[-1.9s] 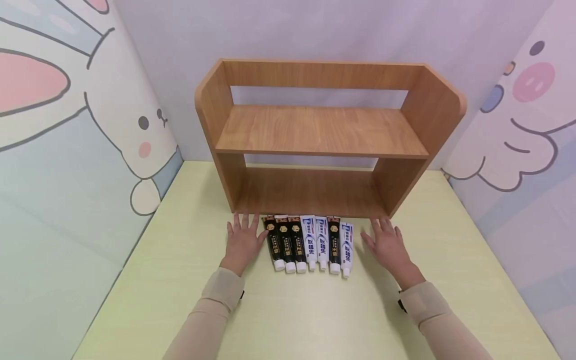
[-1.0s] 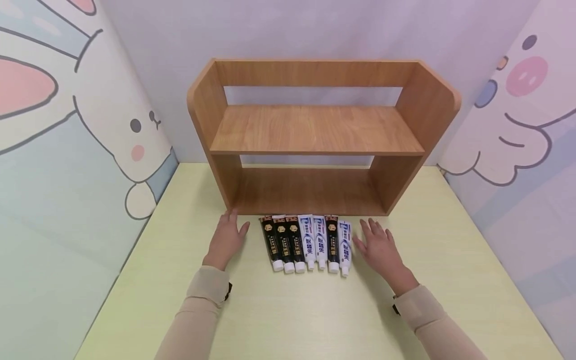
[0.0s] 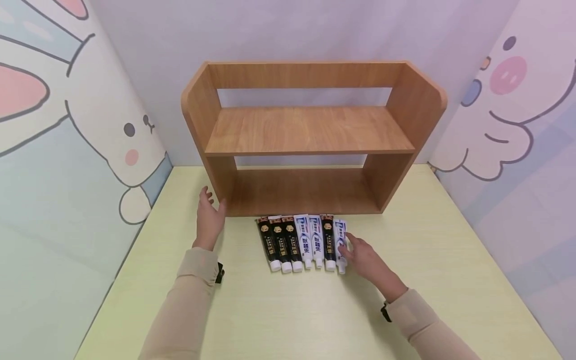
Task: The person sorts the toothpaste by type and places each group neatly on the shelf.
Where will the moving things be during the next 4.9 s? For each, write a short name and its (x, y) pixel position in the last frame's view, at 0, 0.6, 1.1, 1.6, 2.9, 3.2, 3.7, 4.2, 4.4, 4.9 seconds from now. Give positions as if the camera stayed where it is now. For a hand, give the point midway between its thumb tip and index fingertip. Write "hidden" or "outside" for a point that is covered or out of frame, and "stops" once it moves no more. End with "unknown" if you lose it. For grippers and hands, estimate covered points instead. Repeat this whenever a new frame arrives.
white and blue toothpaste tube: (340, 244) (340, 244) (340, 244) (340, 244) (349, 242) (353, 234) (360, 220) (367, 204) (372, 193) (379, 168)
right hand: (345, 243) (346, 251) (344, 257) (345, 258) (355, 253) (358, 248) (365, 234) (374, 218) (379, 208) (385, 180)

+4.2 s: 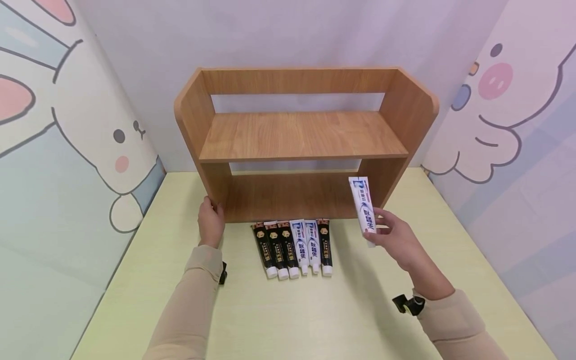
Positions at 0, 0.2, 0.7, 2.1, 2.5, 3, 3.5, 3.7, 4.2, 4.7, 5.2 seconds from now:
white and blue toothpaste tube: (364, 208) (368, 197) (375, 172) (372, 138) stops
right hand: (370, 222) (375, 212) (381, 184) (376, 143) (377, 142) (378, 143) (382, 141) (388, 141) (389, 157) (374, 190) (359, 212)

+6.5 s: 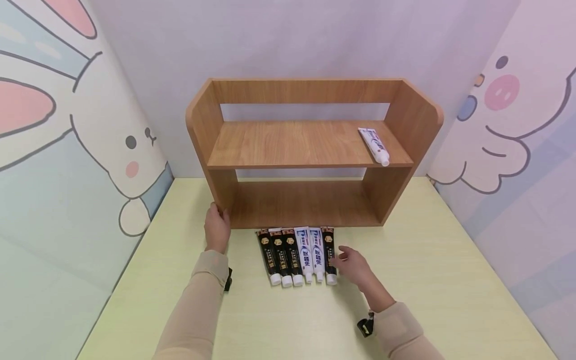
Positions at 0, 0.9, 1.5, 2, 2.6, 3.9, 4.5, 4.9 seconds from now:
black toothpaste tube: (329, 254) (329, 255) (331, 255) (336, 250) (344, 234) (348, 208) stops
right hand: (337, 257) (331, 267) (333, 267) (338, 261) (347, 245) (353, 217) stops

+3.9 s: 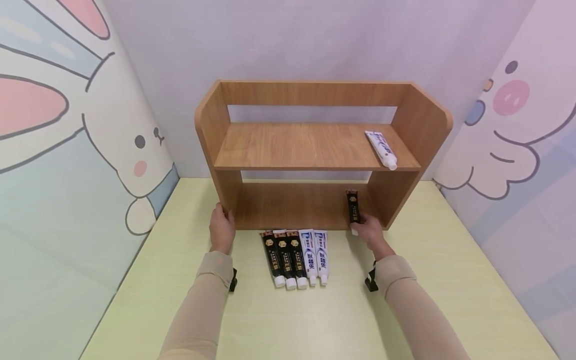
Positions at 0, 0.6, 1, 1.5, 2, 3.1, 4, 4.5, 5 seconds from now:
right hand: (358, 220) (357, 219) (357, 217) (358, 216) (357, 220) (329, 245) (322, 265) stops

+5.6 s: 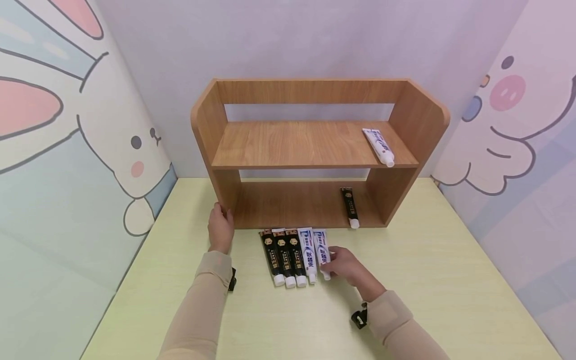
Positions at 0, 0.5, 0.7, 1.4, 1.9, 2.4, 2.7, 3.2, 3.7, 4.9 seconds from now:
white and blue toothpaste tube: (322, 253) (325, 252) (326, 251) (329, 244) (330, 237) (333, 229) (334, 226) (337, 219) (342, 208) (338, 171)
right hand: (325, 263) (330, 262) (330, 261) (333, 255) (335, 248) (337, 240) (338, 237) (342, 230) (347, 220) (343, 181)

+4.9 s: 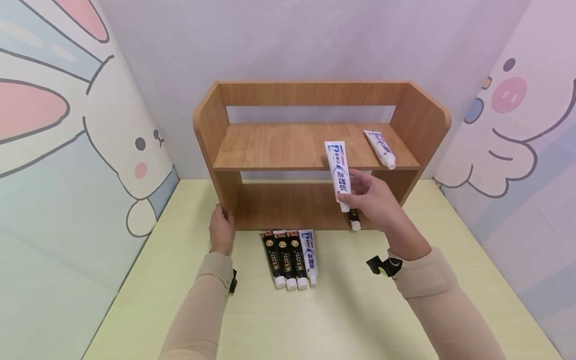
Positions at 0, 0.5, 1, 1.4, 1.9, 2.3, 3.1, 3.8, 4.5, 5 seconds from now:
white and blue toothpaste tube: (339, 173) (337, 163) (337, 155) (336, 152) stops
right hand: (344, 183) (342, 170) (341, 160) (339, 155) (339, 154) (340, 154) (349, 151) (350, 169) (343, 191) (333, 206)

